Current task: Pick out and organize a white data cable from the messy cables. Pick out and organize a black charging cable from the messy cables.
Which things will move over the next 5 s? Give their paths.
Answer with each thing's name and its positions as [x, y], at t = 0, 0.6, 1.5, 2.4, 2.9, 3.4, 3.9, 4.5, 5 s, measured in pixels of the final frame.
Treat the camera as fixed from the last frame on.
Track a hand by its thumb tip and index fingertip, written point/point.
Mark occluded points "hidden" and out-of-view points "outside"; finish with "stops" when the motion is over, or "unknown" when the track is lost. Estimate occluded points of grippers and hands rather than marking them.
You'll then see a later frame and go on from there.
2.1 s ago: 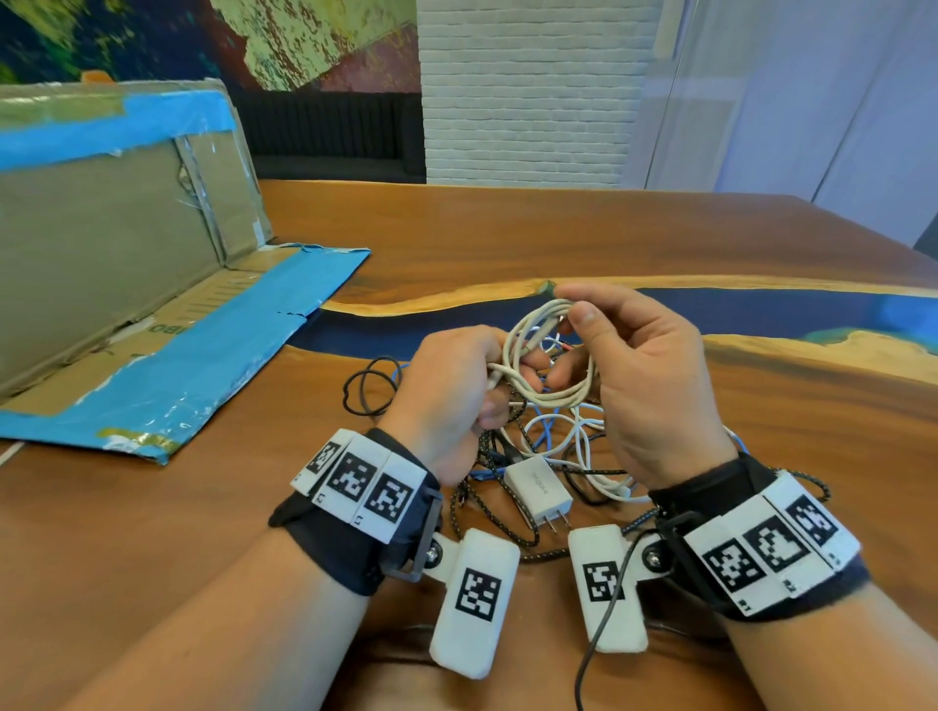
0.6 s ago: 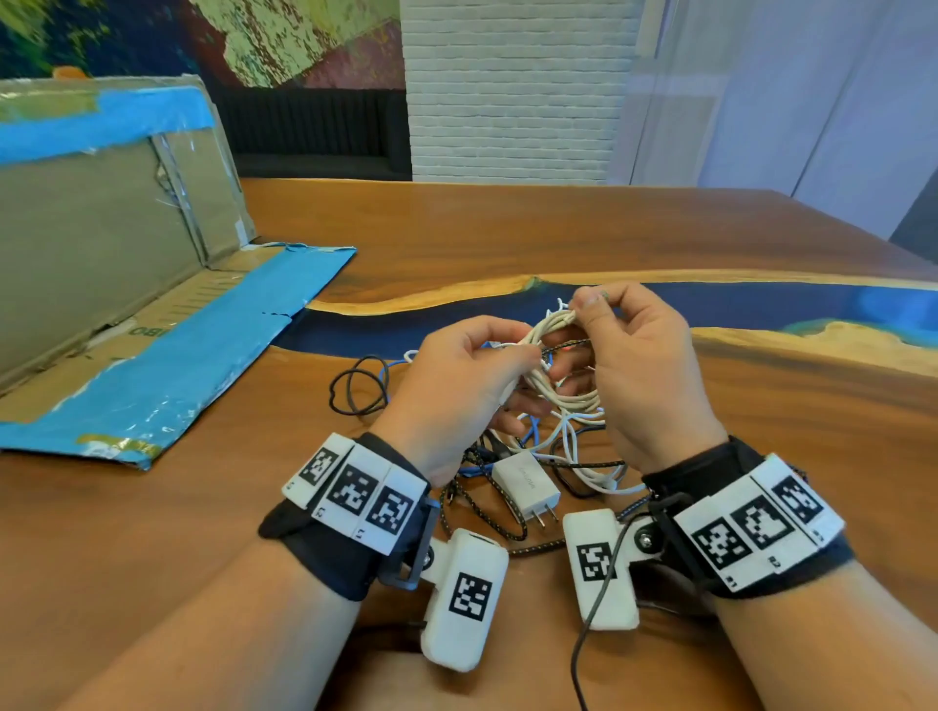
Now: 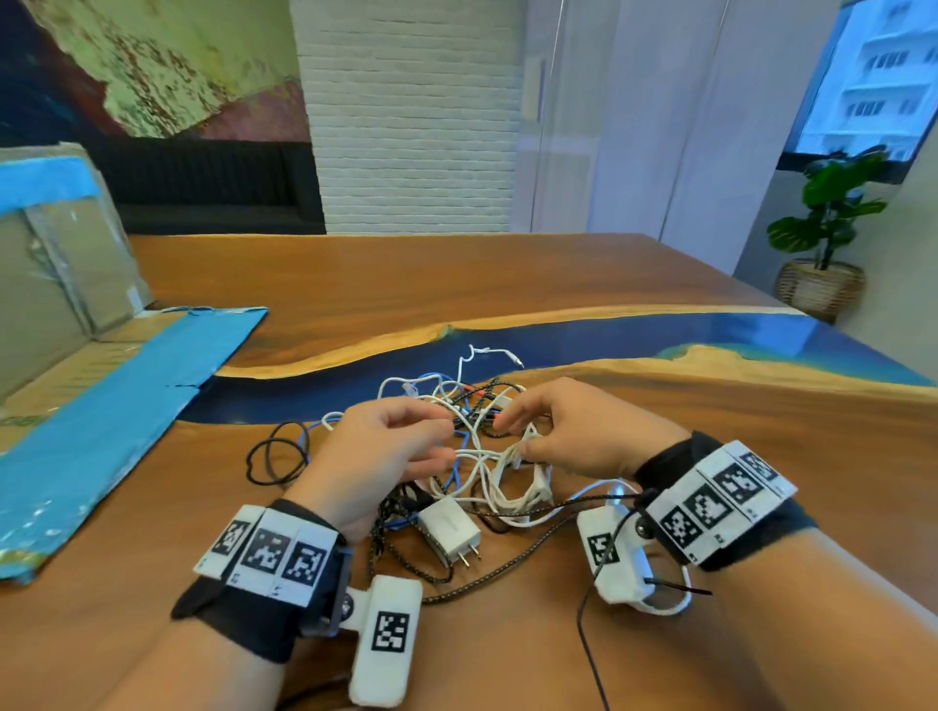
coiled off-white data cable: [519, 472] [498, 459] [485, 437] [776, 412] [756, 406] stops
black charging cable with white adapter: [446, 528] [446, 528] [446, 528] [446, 528] [446, 528] [443, 528] [436, 421] [380, 498] [276, 406]
left hand: [450, 428]/[454, 424] [490, 458]/[498, 439] [436, 422]/[455, 415] unknown
right hand: [512, 443]/[493, 433] [497, 433]/[477, 417] [511, 418]/[491, 399] [806, 405]/[802, 398] [745, 373]/[740, 375] [450, 545]/[426, 488] [431, 428]/[443, 422] [453, 392]/[440, 345] [470, 399]/[486, 408]

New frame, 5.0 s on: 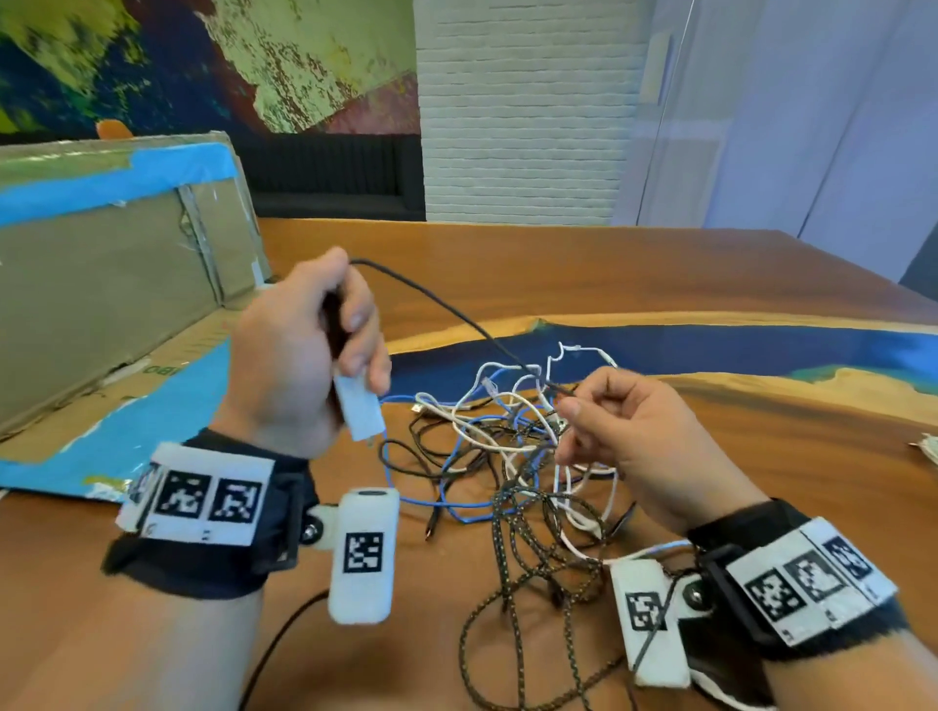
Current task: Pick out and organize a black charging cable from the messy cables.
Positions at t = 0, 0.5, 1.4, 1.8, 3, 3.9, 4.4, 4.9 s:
black charging cable with white adapter: [361, 384] [388, 402] [434, 432] [452, 451] [563, 392] [594, 318] [581, 342] [590, 307]
black braided cable: [525, 572] [525, 572] [519, 512] [516, 498] [524, 602] stops
left hand: [340, 252]/[351, 321] [376, 283]/[404, 298] [454, 307]/[479, 328] [493, 346]/[517, 367] [556, 434]/[571, 448] [450, 330]/[468, 293] [533, 383]/[541, 403] [476, 373]/[510, 361]
right hand: [561, 400]/[578, 413] [556, 437]/[543, 437] [532, 414]/[511, 401] [599, 351]/[541, 359] [631, 347]/[617, 343] [703, 319]/[667, 289] [648, 322]/[615, 286] [636, 368]/[622, 322]

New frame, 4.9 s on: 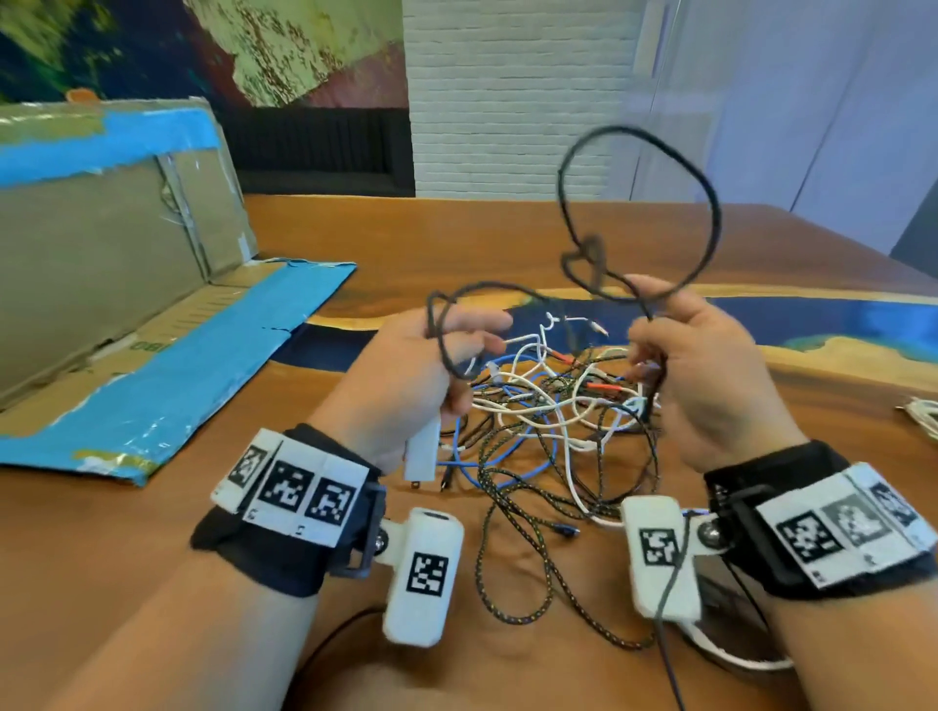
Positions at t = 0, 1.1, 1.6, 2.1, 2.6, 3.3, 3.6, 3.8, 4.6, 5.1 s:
black charging cable with white adapter: [586, 271] [477, 423] [470, 380] [510, 395] [470, 413] [509, 404] [489, 388] [467, 369] [480, 372] [506, 387]
left hand: [472, 337]/[507, 325] [526, 331]/[499, 403] [454, 293]/[486, 279] [505, 349]/[546, 338] [491, 316]/[503, 357] [526, 356]/[554, 419] [495, 312]/[549, 309] [468, 303]/[494, 281] [476, 298]/[529, 286] [515, 341]/[543, 389]
right hand: [632, 332]/[618, 286] [578, 336]/[568, 338] [514, 419]/[489, 426] [547, 383]/[537, 411] [589, 339]/[564, 331] [561, 337]/[573, 374] [552, 360]/[523, 352] [515, 406]/[482, 410] [555, 363]/[524, 339] [552, 345]/[536, 395]

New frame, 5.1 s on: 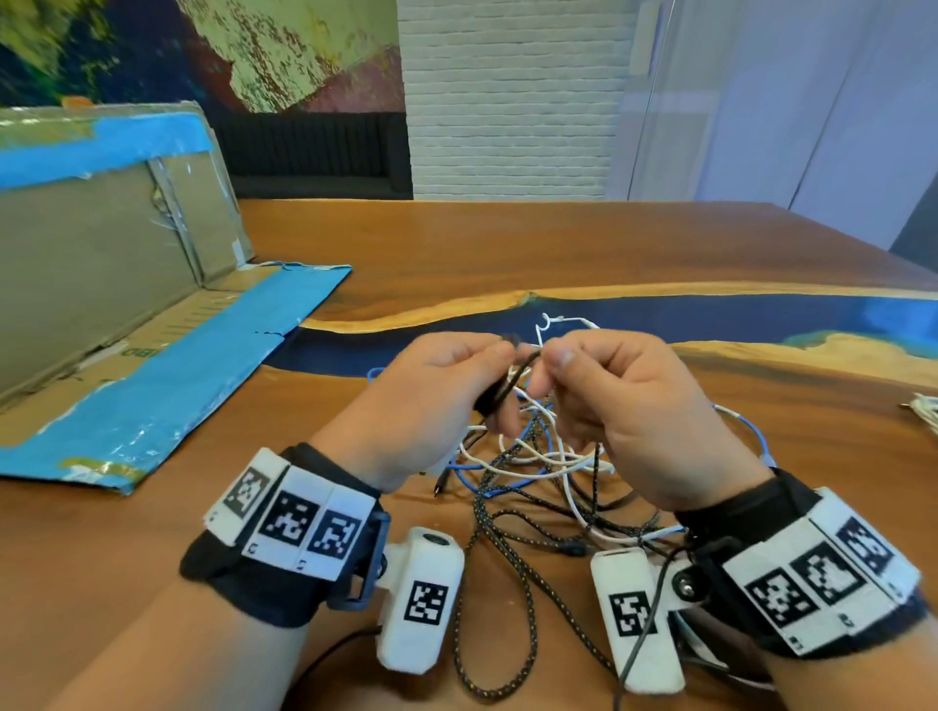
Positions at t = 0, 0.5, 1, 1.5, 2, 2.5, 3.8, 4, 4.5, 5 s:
black charging cable with white adapter: [498, 388] [483, 371] [496, 404] [521, 403] [512, 385] [523, 383] [502, 390] [511, 390] [522, 366] [530, 366]
left hand: [507, 342]/[537, 391] [477, 300]/[539, 289] [515, 362]/[527, 411] [519, 332]/[516, 408] [500, 330]/[500, 397] [515, 343]/[514, 410] [487, 315]/[494, 375] [485, 308]/[494, 372] [496, 325]/[512, 376] [502, 327]/[513, 380]
right hand: [545, 345]/[529, 397] [553, 359]/[519, 340] [525, 389]/[521, 404] [543, 366]/[527, 350] [530, 374]/[512, 374] [521, 413]/[522, 404] [557, 362]/[549, 353] [539, 360]/[529, 352] [531, 365]/[513, 367] [506, 390]/[499, 390]

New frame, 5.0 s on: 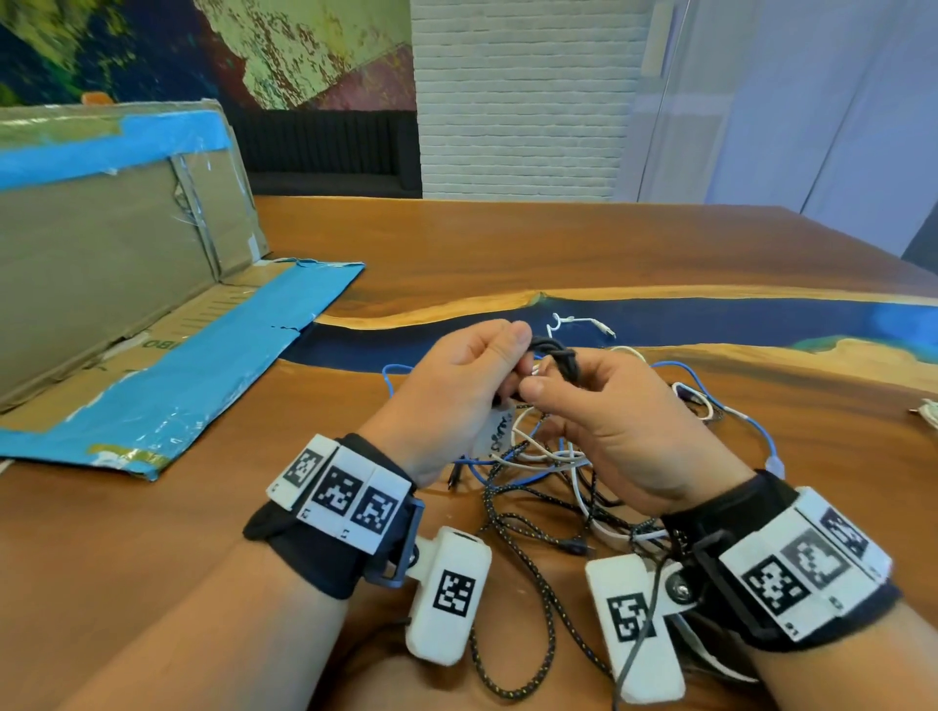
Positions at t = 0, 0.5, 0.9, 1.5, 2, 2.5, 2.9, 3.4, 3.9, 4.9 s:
black charging cable with white adapter: [545, 364] [524, 364] [510, 360] [515, 356] [513, 357] [529, 370] [521, 377] [538, 400] [532, 346] [895, 298]
left hand: [519, 326]/[528, 377] [509, 315]/[524, 355] [499, 310]/[515, 350] [485, 299]/[507, 337] [493, 312]/[515, 350] [504, 326]/[523, 364] [512, 335]/[532, 368] [526, 339]/[540, 383] [488, 307]/[513, 341] [452, 379]/[461, 388]
right hand: [522, 386]/[514, 386] [563, 351]/[566, 325] [570, 344]/[584, 309] [550, 367]/[549, 368] [551, 376]/[535, 364] [543, 374]/[570, 354] [535, 387]/[572, 355] [570, 395]/[592, 355] [551, 344]/[547, 361] [856, 291]/[858, 317]

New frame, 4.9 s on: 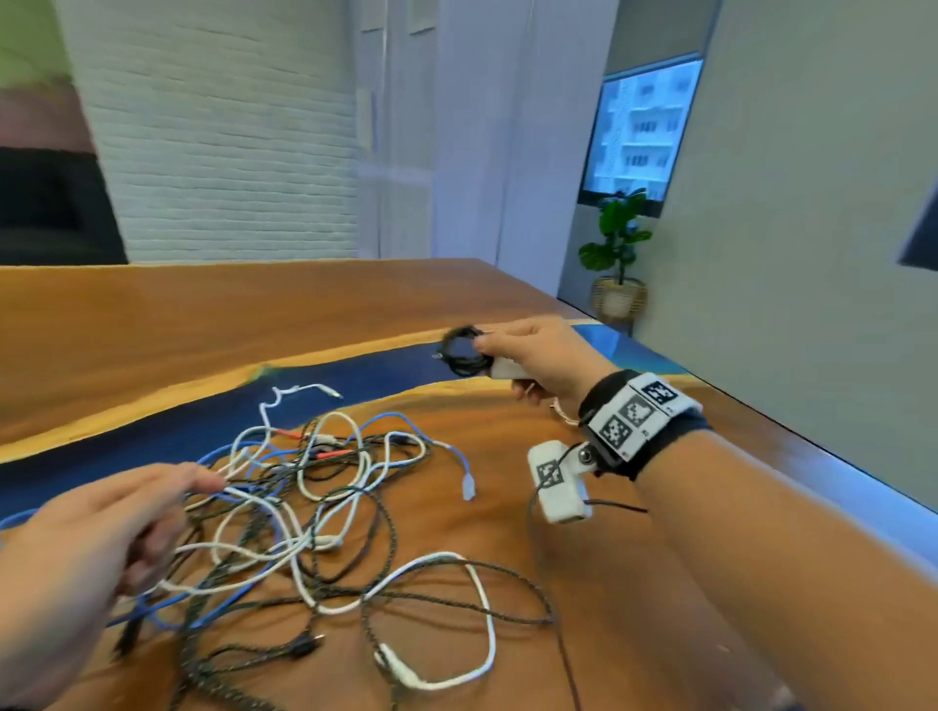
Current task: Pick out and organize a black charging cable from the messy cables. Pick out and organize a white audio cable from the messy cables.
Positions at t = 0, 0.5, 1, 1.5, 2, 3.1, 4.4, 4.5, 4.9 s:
black charging cable with white adapter: [472, 353] [614, 446] [585, 451] [535, 461] [535, 461] hidden hidden hidden hidden
thin white audio cable: [242, 550] [242, 550] [242, 550] [242, 550] [248, 495] [212, 412] [228, 434] [222, 426] [200, 515]
right hand: [474, 341]/[482, 359] [604, 428]/[628, 438] [491, 401]/[510, 407] [280, 517]/[295, 522] [274, 482]/[278, 495] [283, 445]/[247, 382] [287, 425]/[264, 435] [283, 455]/[240, 456] [218, 573]/[175, 580]

